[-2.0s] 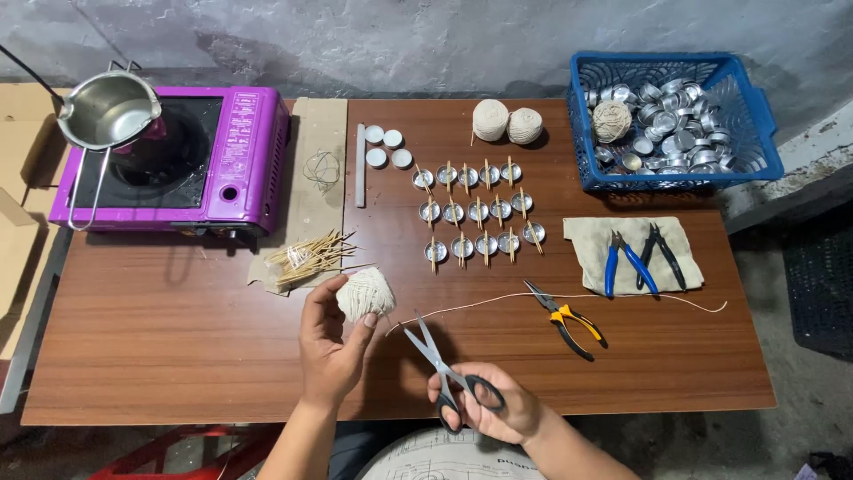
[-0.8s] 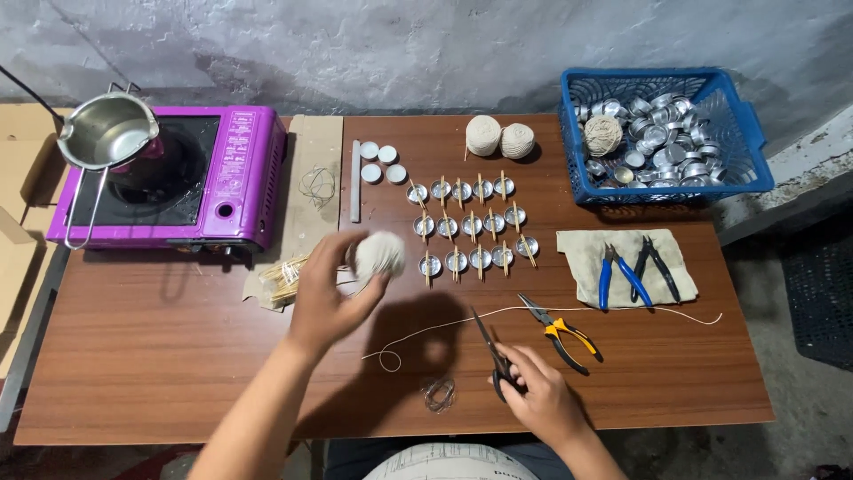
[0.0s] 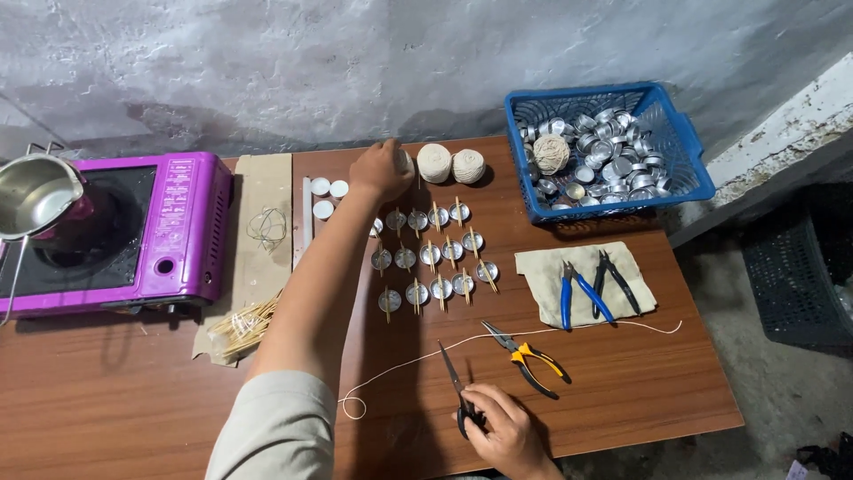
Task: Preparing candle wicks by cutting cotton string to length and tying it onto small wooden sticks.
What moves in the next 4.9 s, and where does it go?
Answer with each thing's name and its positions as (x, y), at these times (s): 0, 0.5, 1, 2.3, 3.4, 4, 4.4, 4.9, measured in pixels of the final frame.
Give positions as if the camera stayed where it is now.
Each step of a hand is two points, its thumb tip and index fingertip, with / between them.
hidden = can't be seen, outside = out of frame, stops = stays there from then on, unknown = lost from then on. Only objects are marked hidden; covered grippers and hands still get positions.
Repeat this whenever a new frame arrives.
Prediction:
black-handled scissors: (458, 389) (465, 384) (490, 388) (513, 396) stops
cut length of white cotton string: (480, 336) (480, 336) (456, 352) (427, 397) (300, 366) (375, 356) (424, 345) (441, 361)
left hand: (409, 167)/(399, 145) (379, 365)/(373, 341) (335, 400)/(339, 401) (322, 409)/(329, 395) (63, 416)/(66, 411) (100, 408)/(105, 404) (170, 387)/(166, 375) (188, 397)/(181, 392)
right hand: (460, 410)/(465, 394) (467, 409)/(470, 387) (509, 415)/(495, 391) (456, 382)/(461, 374) (541, 291)/(541, 289) (645, 293)/(647, 292) (681, 306)/(685, 306) (698, 309)/(702, 311)

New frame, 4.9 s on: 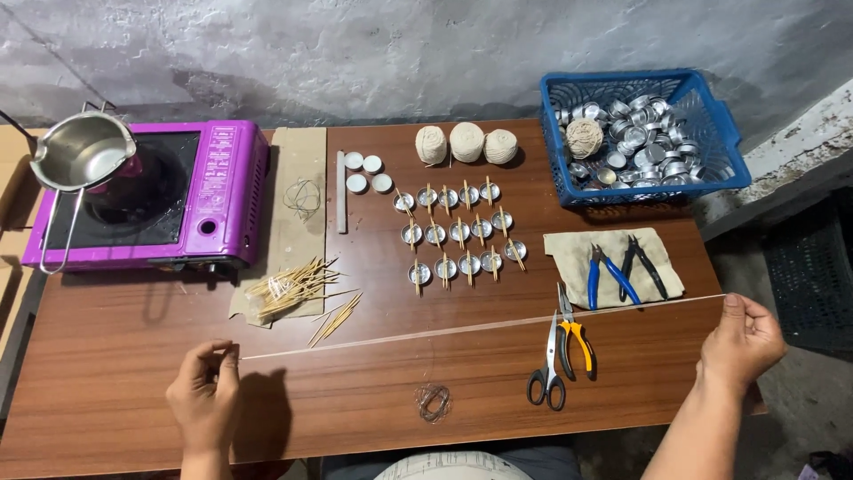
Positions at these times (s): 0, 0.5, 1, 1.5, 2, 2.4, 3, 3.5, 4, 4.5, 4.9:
cut length of white cotton string: (480, 327) (466, 331) (437, 329) (369, 352) (356, 358) (364, 355) (316, 364) (339, 361) (339, 360) (350, 359) (350, 359)
left hand: (233, 351)/(226, 346) (206, 356)/(199, 352) (175, 353)/(162, 355) (327, 368)/(330, 354) (439, 378)/(438, 388) (331, 337)/(348, 338) (385, 343)/(390, 349) (434, 370)/(433, 372) (422, 361)/(422, 363) (335, 317)/(340, 320) (330, 314)/(330, 317)
right hand: (732, 295)/(735, 297) (711, 296)/(716, 298) (665, 305)/(671, 307) (481, 389)/(480, 382) (456, 386)/(461, 381) (471, 372)/(472, 369) (431, 409)/(435, 375) (441, 370)/(443, 363) stops

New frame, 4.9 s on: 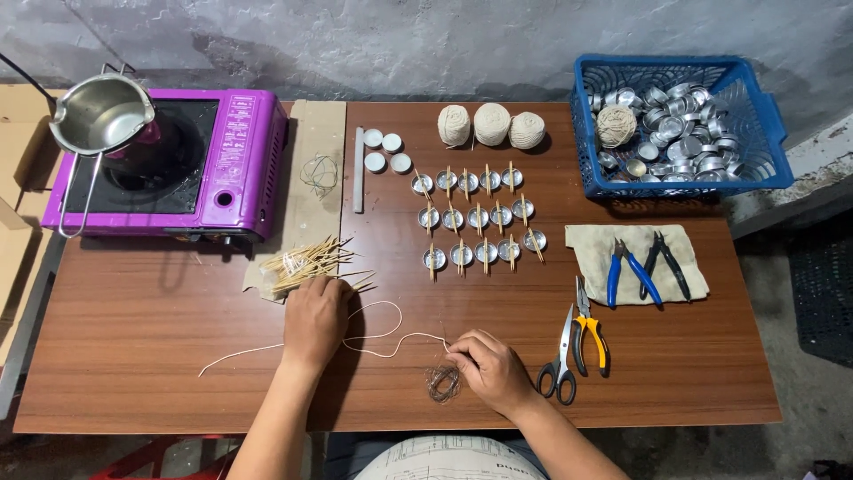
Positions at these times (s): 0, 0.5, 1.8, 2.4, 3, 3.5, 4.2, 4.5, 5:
cut length of white cotton string: (360, 337) (334, 341) (352, 338) (332, 342) (332, 340) (324, 340) (376, 336) (328, 340) (347, 338)
pair of small wooden sticks: (356, 289) (406, 304) (433, 304) (430, 319) (432, 320) (430, 317) (413, 290) (416, 291) (438, 325)
left hand: (342, 291)/(341, 294) (408, 315)/(415, 307) (427, 311)/(431, 299) (418, 310)/(429, 302) (418, 313)/(421, 305) (413, 316)/(424, 308) (401, 297)/(399, 294) (413, 295)/(423, 290) (428, 331)/(429, 330)
right hand: (446, 357)/(452, 353) (456, 351)/(455, 344) (461, 345)/(459, 336) stops

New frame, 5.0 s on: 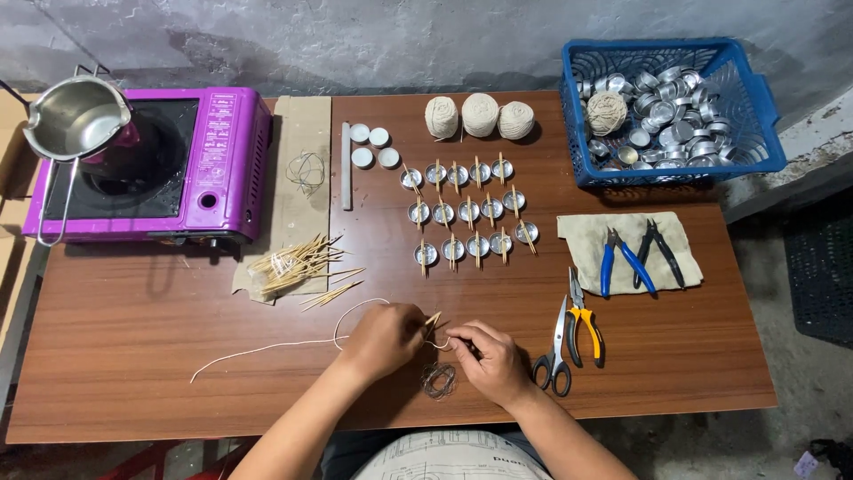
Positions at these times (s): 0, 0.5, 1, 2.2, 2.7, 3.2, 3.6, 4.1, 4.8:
pair of small wooden sticks: (429, 323) (436, 323) (435, 314) (422, 303) (444, 327) (444, 331) (439, 323) (447, 328) (442, 334)
left hand: (421, 328)/(422, 327) (434, 328)/(418, 339) (424, 322)/(419, 324) (427, 311)/(429, 307) (440, 335)/(449, 331) (443, 337)/(450, 336) (431, 333)/(440, 321) (430, 335)/(442, 326) (441, 341)/(439, 343)
right hand: (450, 342)/(449, 333) (450, 343)/(448, 334) (451, 342)/(449, 335) (450, 344)/(448, 335) (470, 338)/(461, 333) (461, 324)/(453, 321) (459, 335)/(456, 315) (446, 337)/(442, 324) (447, 339)/(441, 331)

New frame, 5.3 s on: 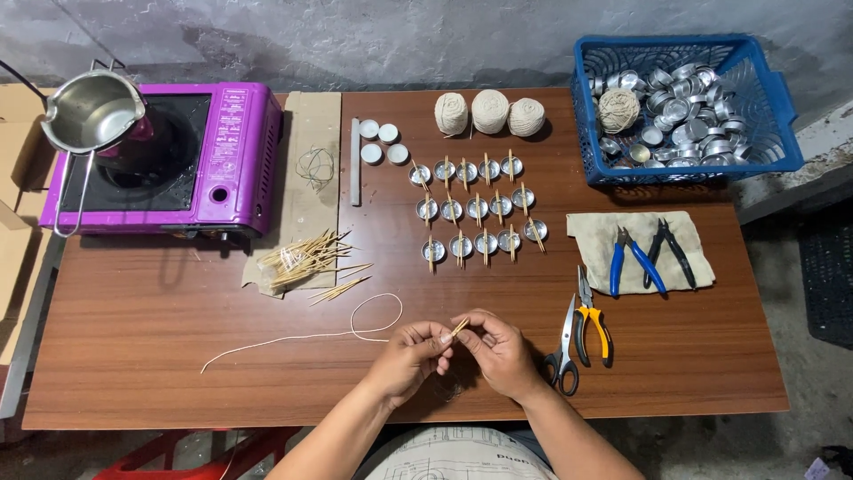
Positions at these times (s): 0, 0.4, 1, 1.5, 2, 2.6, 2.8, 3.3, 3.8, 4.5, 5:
black-handled scissors: (565, 351) (565, 351) (565, 351) (565, 351) (565, 350) (552, 351) (555, 345) (478, 379) (471, 375) (471, 373) (504, 339)
pair of small wooden sticks: (454, 331) (455, 328) (455, 327) (452, 325) (444, 319) (439, 319) (438, 321) (429, 319) (432, 321) (433, 320) (424, 317)
left hand: (451, 340)/(449, 343) (450, 337)/(448, 343) (449, 335)/(450, 340) (446, 336)/(447, 339) (439, 328)/(440, 333) (433, 328)/(434, 333) (433, 330)/(432, 335) (425, 329)/(424, 335) (427, 331)/(428, 337) (428, 331)/(429, 336) (419, 326)/(419, 332)
right hand: (458, 335)/(452, 323) (459, 332)/(450, 323) (462, 331)/(449, 325) (466, 334)/(460, 313) (543, 384)/(543, 358) (557, 386)/(560, 346) (556, 376)/(564, 333) (503, 408)/(465, 389) (490, 402)/(458, 383) (487, 404)/(459, 383) (500, 372)/(506, 331)

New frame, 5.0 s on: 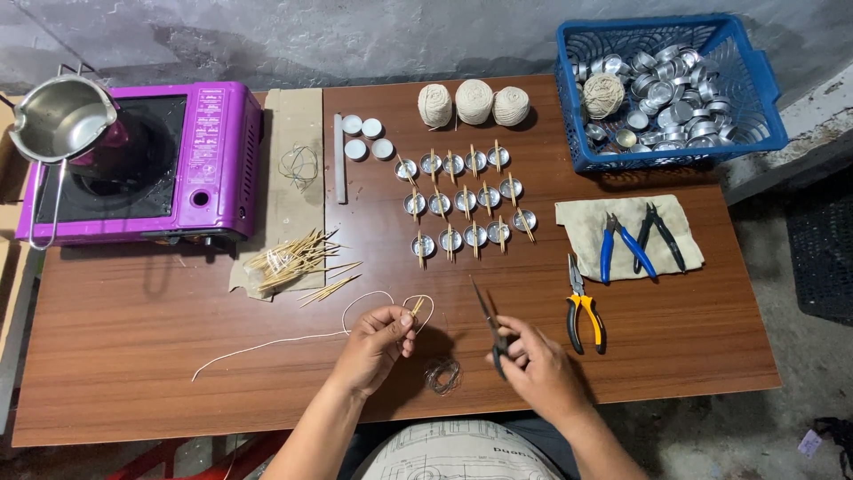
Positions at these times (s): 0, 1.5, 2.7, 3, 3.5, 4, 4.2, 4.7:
black-handled scissors: (494, 329) (478, 435) (478, 435) (478, 435) (478, 435) (478, 435) (478, 435) hidden
pair of small wooden sticks: (414, 311) (447, 289) (445, 298) (433, 292) (411, 281) (412, 276) (413, 276) (418, 280)
small coil of thin wire: (443, 376) (443, 376) (443, 376) (443, 376) (443, 376) (446, 388) (453, 388) (480, 359)
left hand: (410, 320)/(410, 326) (445, 291)/(448, 291) (442, 303)/(447, 296) (422, 299)/(429, 296) (409, 288)/(413, 286) (409, 284)/(414, 284) (409, 282)/(415, 283) (416, 289)/(418, 292)
right hand: (494, 362)/(499, 321) (446, 285)/(449, 281) (447, 295)/(445, 293) (441, 291)/(439, 286) (436, 330)/(433, 314) (438, 342)/(438, 317) (443, 335)/(439, 314) (454, 299)/(447, 294)

